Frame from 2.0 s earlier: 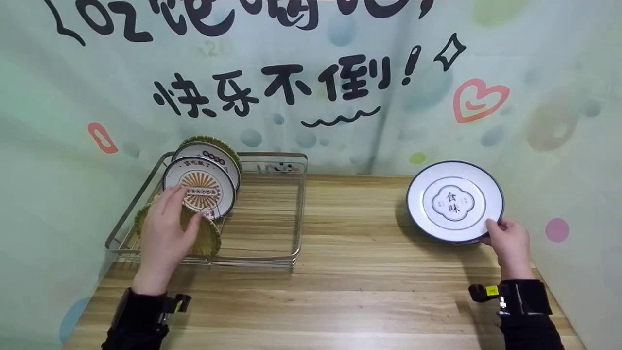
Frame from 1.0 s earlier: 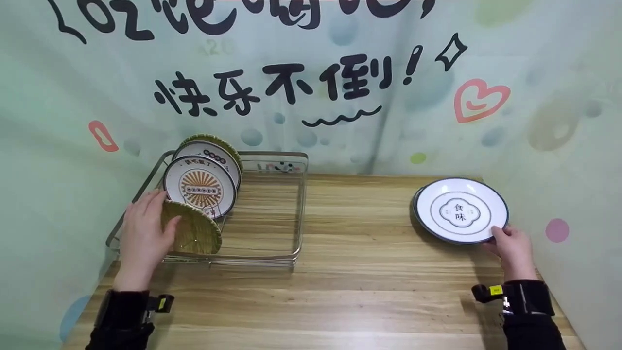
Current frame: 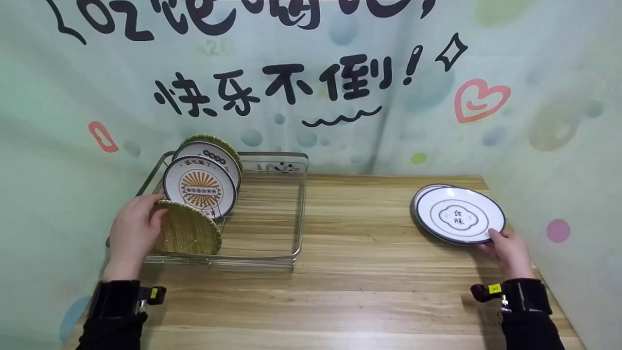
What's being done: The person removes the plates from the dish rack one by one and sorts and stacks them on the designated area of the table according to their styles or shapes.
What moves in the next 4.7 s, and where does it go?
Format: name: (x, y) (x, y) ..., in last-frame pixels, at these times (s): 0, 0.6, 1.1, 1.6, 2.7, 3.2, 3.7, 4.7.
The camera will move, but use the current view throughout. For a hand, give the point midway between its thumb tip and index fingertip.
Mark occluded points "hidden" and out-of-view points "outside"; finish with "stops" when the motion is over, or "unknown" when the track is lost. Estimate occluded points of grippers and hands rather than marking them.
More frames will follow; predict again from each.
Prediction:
yellow-green bamboo-pattern plate: (182, 230) (182, 230) (182, 230) (183, 228) (184, 222) (190, 211) (198, 204) (219, 201)
left hand: (163, 196) (162, 195) (161, 195) (160, 193) (159, 187) (156, 179) (155, 174) (176, 174)
right hand: (487, 226) (487, 226) (490, 224) (489, 215) (482, 208) (476, 205) (460, 203) (425, 202)

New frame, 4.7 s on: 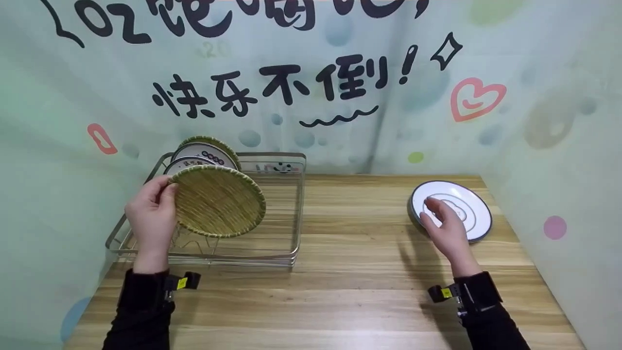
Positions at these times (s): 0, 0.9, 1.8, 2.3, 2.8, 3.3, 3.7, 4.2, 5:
yellow-green bamboo-pattern plate: (217, 201) (247, 199) (275, 201) (290, 203) (305, 205) (313, 205) (325, 205) (340, 203) (349, 208)
left hand: (174, 174) (205, 175) (233, 175) (250, 176) (265, 175) (276, 177) (281, 180) (273, 185) (267, 197)
right hand: (422, 200) (391, 201) (352, 204) (334, 208) (337, 208) (349, 205) (362, 202) (373, 201) (378, 209)

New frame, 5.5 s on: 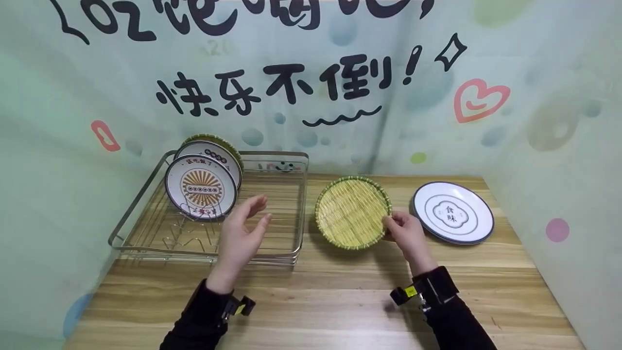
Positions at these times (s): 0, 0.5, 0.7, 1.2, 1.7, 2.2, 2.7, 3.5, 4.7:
left hand: (266, 199) (263, 202) (260, 203) (258, 202) (254, 201) (250, 196) (241, 189) (228, 173) (224, 152)

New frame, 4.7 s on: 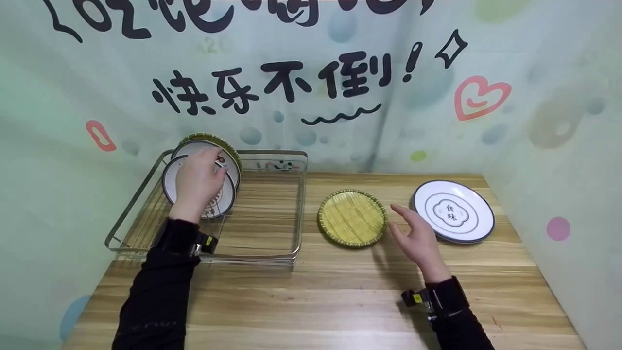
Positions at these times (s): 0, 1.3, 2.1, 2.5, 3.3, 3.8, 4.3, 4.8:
white plate with orange sunburst: (198, 187) (199, 186) (199, 187) (198, 187) (201, 188) (207, 181) (211, 173) (226, 165)
left hand: (222, 152) (218, 161) (216, 158) (219, 158) (204, 157) (193, 151) (192, 144) (197, 134)

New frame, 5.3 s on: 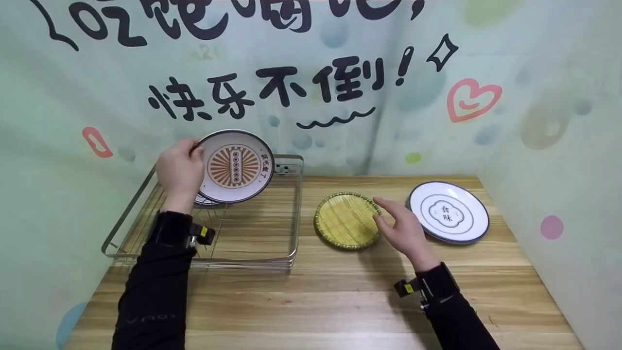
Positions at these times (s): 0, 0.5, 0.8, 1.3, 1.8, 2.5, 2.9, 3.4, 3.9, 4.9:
white plate with orange sunburst: (233, 166) (247, 169) (259, 172) (278, 178) (295, 185) (309, 193) (317, 195) (325, 194) (339, 192) (362, 194)
left hand: (200, 138) (209, 139) (220, 141) (242, 144) (261, 149) (275, 156) (282, 161) (281, 161) (273, 168) (272, 183)
right hand: (373, 201) (368, 203) (365, 203) (358, 201) (348, 199) (342, 199) (350, 197) (360, 196) (373, 194) (393, 198)

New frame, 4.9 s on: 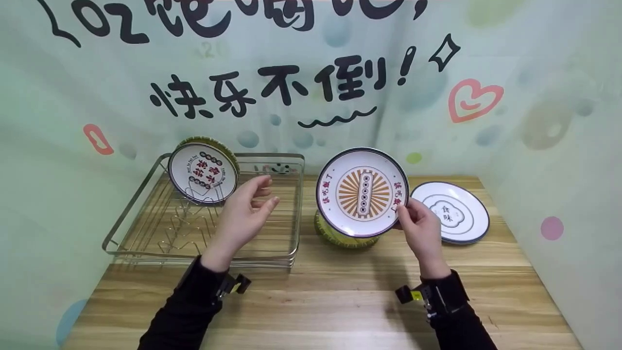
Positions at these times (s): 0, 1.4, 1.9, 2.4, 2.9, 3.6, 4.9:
white plate with orange sunburst: (363, 193) (400, 197) (412, 198) (426, 201) (439, 204) (451, 207) (453, 213)
left hand: (273, 181) (262, 194) (254, 197) (246, 200) (239, 200) (223, 188) (206, 157)
right hand: (394, 197) (429, 203) (441, 202) (453, 207) (465, 212) (473, 215) (481, 220)

